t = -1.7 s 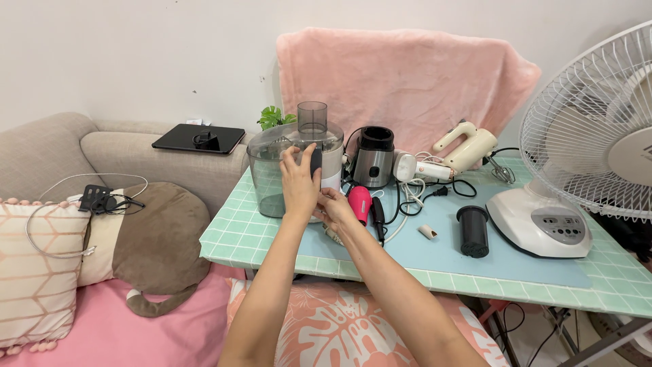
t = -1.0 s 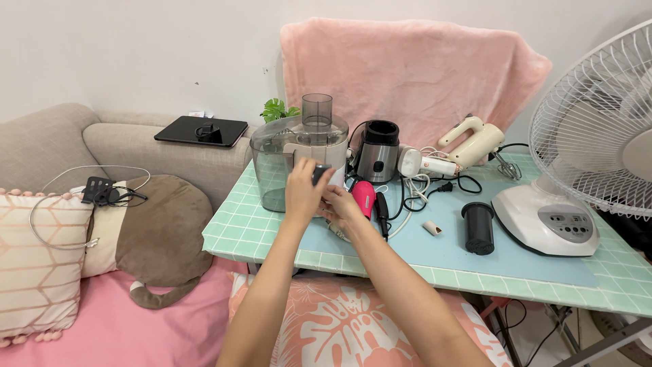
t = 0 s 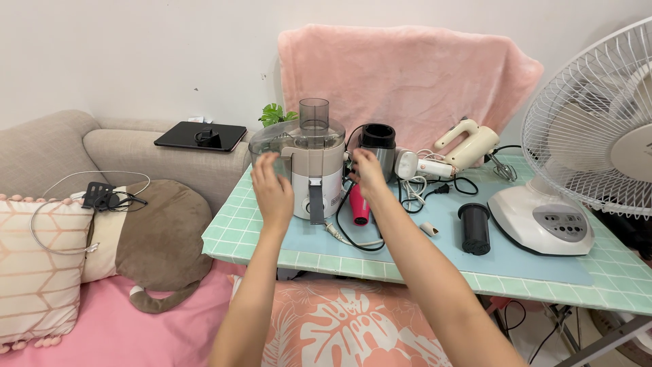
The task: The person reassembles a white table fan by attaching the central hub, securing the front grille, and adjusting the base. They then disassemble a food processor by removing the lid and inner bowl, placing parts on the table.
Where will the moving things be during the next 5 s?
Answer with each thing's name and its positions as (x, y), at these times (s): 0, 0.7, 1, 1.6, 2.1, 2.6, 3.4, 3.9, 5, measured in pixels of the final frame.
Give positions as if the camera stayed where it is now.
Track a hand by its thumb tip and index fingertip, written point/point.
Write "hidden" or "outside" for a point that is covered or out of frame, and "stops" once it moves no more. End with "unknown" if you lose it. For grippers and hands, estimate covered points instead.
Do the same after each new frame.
clear juicer lid with feed chute: (303, 129) (302, 125) (301, 124) (309, 111) (373, 117) (422, 176) (418, 204) (418, 206) (437, 199)
left hand: (282, 179)/(276, 156) (264, 150)/(247, 136) (261, 148)/(246, 137) (264, 129)/(251, 116) (329, 124)/(314, 109) (396, 178)/(376, 164) (393, 208)/(371, 194) (393, 206)/(373, 191) (296, 134)/(290, 128)
right hand: (355, 152)/(355, 151) (340, 124)/(345, 122) (338, 123)/(347, 120) (348, 112)/(356, 105) (414, 130)/(422, 119) (456, 186)/(460, 179) (451, 211)/(458, 204) (444, 208)/(465, 201) (355, 143)/(357, 136)

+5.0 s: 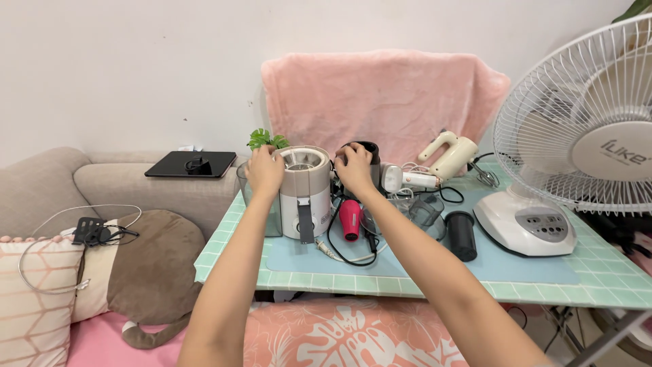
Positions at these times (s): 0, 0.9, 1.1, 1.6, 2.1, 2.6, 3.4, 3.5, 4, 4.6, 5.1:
white-rimmed metal mesh filter basket: (301, 159) (298, 159) (300, 159) (298, 158) (298, 158) (296, 158) (300, 158) (300, 153) (310, 142) (378, 161) (404, 191)
left hand: (278, 156)/(273, 150) (284, 163)/(273, 160) (283, 162)/(273, 160) (272, 155)/(271, 154) (275, 161)/(270, 158) (276, 158)/(269, 156) (285, 158)/(272, 155) (283, 155)/(271, 154) (289, 134)/(278, 133) (358, 150)/(348, 148) (385, 182)/(373, 176)
right hand: (337, 160)/(338, 153) (318, 162)/(324, 157) (320, 162)/(325, 159) (314, 163)/(325, 159) (317, 159)/(322, 156) (316, 160)/(324, 155) (317, 151)/(325, 148) (315, 147)/(325, 144) (335, 135)/(337, 135) (401, 153)/(402, 153) (422, 187)/(424, 183)

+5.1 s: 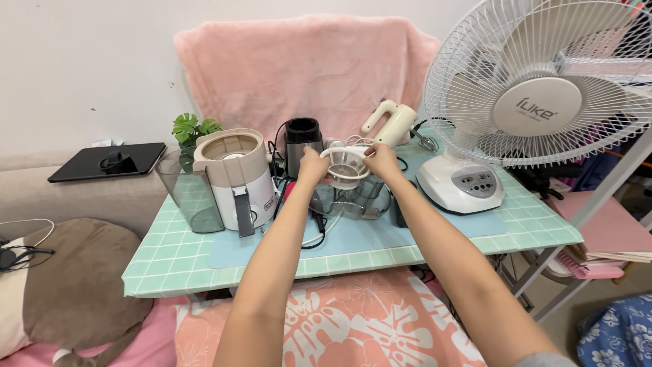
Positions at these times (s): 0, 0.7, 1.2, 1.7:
white-rimmed metal mesh filter basket: (345, 166) (339, 184) (344, 227) (344, 227)
left hand: (327, 159)/(315, 154) (322, 172)/(307, 172) (328, 180)/(322, 175) (345, 253)/(330, 233)
right hand: (365, 160)/(367, 155) (359, 170)/(367, 156) (350, 185)/(353, 172) (369, 259)/(377, 234)

